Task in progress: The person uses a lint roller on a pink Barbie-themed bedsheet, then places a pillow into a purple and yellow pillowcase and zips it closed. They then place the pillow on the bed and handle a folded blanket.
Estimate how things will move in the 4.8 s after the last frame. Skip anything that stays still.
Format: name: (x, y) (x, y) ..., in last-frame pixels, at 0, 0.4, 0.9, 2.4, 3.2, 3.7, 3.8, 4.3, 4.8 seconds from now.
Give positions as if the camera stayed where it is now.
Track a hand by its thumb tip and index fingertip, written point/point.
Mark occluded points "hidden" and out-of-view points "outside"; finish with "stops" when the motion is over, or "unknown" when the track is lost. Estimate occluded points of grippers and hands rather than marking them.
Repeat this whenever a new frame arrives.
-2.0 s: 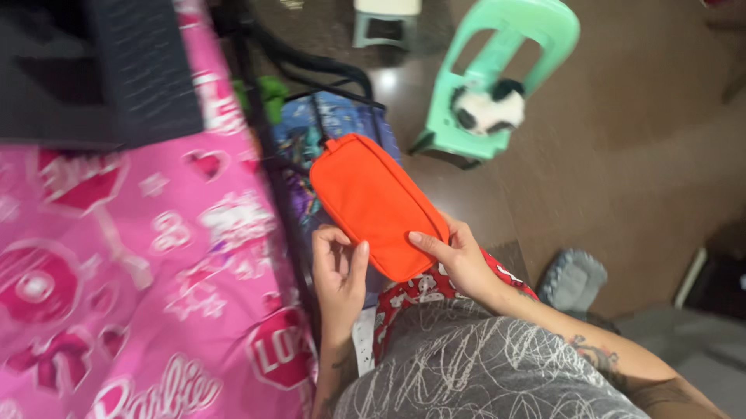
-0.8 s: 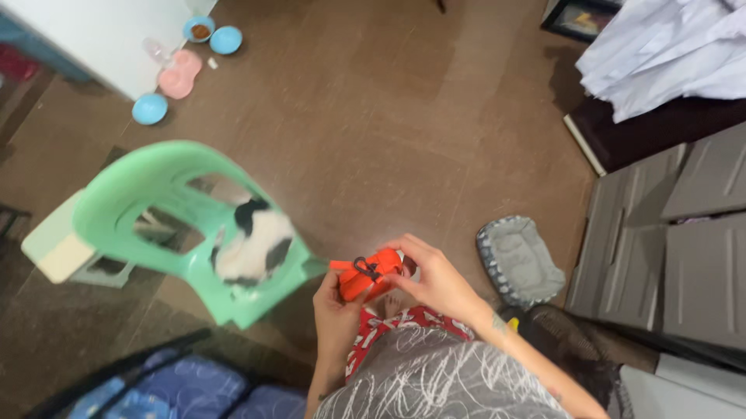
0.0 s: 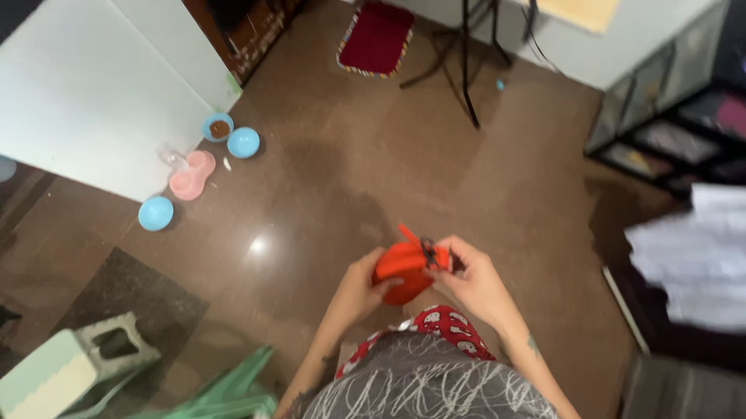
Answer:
orange zip pouch: (406, 270) (360, 230) (326, 159) (225, 54) (207, 55) (166, 45) (161, 49) hidden hidden
black fabric bag: hidden outside outside (233, 86) (184, 103) (164, 110) (153, 117) (154, 103) (104, 130)
left hand: (398, 282)/(392, 259) (349, 243)/(348, 224) (322, 171)/(318, 151) (271, 97)/(271, 87) (257, 88)/(249, 83) (230, 81)/(217, 75) (215, 86)/(207, 83) (216, 121)/(206, 120) (239, 184)/(231, 192)
right hand: (429, 272)/(430, 258) (367, 236)/(355, 215) (333, 159)/(323, 144) (237, 24)/(221, 28) (195, 30)/(184, 43) (147, 19)/(140, 40) (143, 20)/(144, 43) (213, 108)/(214, 108) (223, 198)/(225, 206)

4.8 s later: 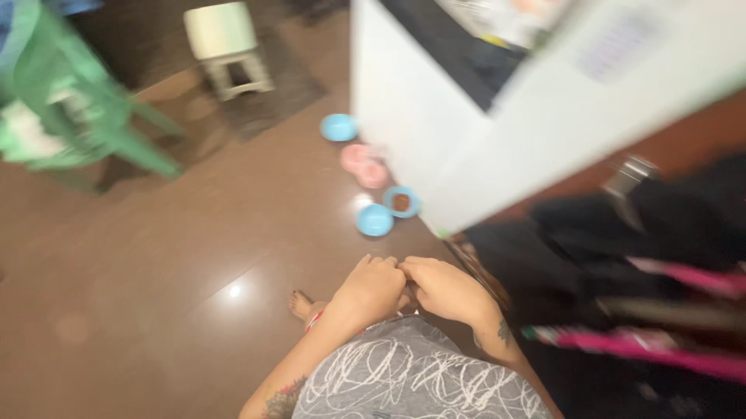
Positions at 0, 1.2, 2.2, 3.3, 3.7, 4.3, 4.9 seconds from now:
left hand: (404, 299)/(400, 282) outside outside unknown
right hand: (409, 286)/(399, 279) outside unknown

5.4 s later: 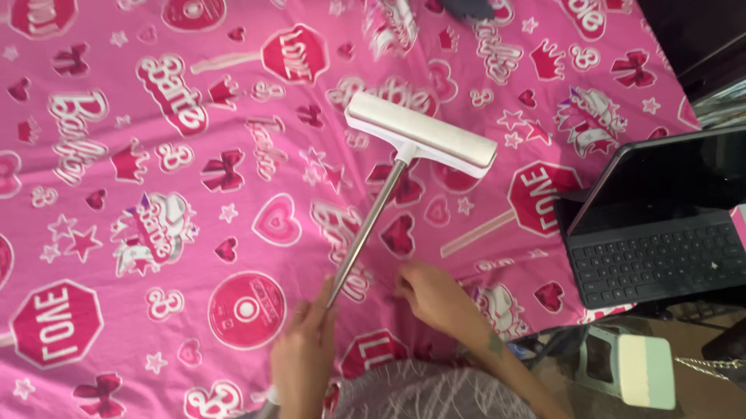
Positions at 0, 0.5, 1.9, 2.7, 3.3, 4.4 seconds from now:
long-handled white lint roller: (345, 270) (409, 164) (359, 164) (434, 117) (447, 129) (443, 90)
left hand: (335, 306)/(330, 273) (408, 182)/(416, 135) (336, 223)/(347, 176) (417, 154)/(425, 121) (432, 168)/(408, 123) (420, 165)/(421, 125)
right hand: (396, 285)/(403, 278) (394, 303)/(400, 293) (383, 212)/(381, 200) (393, 230)/(398, 201) (401, 187)/(416, 152) (436, 131)/(433, 94)

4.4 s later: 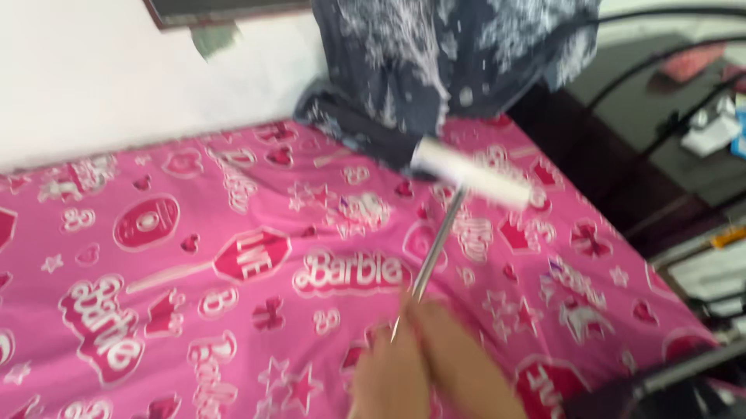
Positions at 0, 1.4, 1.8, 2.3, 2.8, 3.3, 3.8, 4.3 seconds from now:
long-handled white lint roller: (416, 291) (392, 316) (445, 261) (445, 337) outside outside outside outside
left hand: (410, 344)/(402, 300) (348, 384)/(363, 346) (431, 283)/(431, 278) (397, 407)/(409, 367) outside outside outside outside
right hand: (418, 326)/(407, 289) (375, 363)/(378, 347) (436, 323)/(445, 269) (452, 410)/(468, 343) outside outside outside outside

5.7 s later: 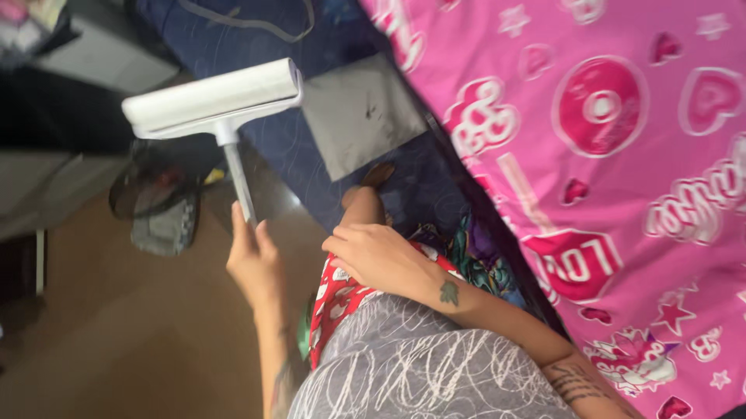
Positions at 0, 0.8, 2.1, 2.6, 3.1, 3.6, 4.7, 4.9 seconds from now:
long-handled white lint roller: (240, 192) (263, 189) (294, 109) stops
pillow in white pillowcase: (359, 116) (359, 116) (359, 116) (359, 116) (359, 116) (406, 45) (454, 345) (531, 370)
left hand: (261, 225)/(234, 204) (261, 196)/(254, 208) (198, 231)/(209, 239) (343, 221)/(364, 203) (349, 194)/(350, 189) (334, 172)/(340, 128) (286, 240)/(303, 223) (317, 228)/(329, 200)
right hand: (335, 268)/(332, 254) (332, 237)/(332, 229) (288, 198)/(300, 191) (345, 225)/(348, 217) (372, 175)/(368, 180) (366, 188)/(366, 195) (441, 315)/(445, 309) (392, 298)/(410, 293)

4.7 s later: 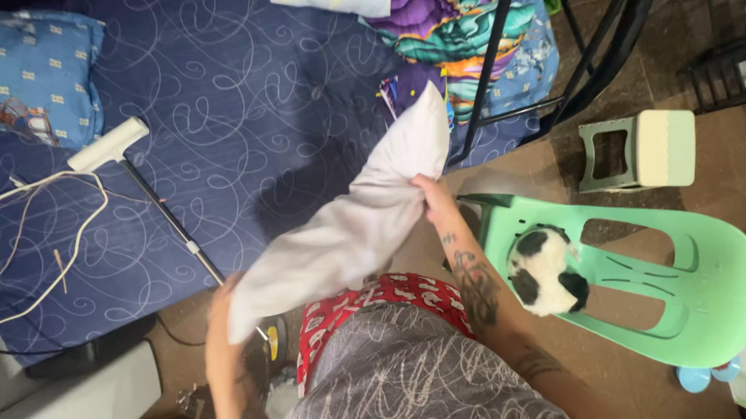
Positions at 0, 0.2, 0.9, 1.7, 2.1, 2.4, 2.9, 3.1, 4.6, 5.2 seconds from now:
pillow in white pillowcase: (347, 227) (361, 181) (319, 218) (308, 239) (276, 275) (305, 253) (290, 247) (288, 241) (313, 268) (317, 241)
left hand: (268, 296)/(259, 273) (260, 267)/(239, 243) (275, 277)/(254, 258) (338, 246)/(349, 233) (329, 267)/(330, 261) (318, 242)/(319, 213) (320, 215)/(327, 215) (324, 229)/(311, 205) (369, 291)/(367, 271) (289, 292)/(255, 269)
right hand: (412, 177)/(411, 170) (369, 220)/(373, 201) (379, 220)/(368, 205) (369, 246)/(397, 173) (387, 206)/(392, 177) (396, 226)/(383, 226) (362, 254)/(354, 226) (351, 218)/(354, 202) (380, 228)/(380, 213) (372, 212)/(355, 222)

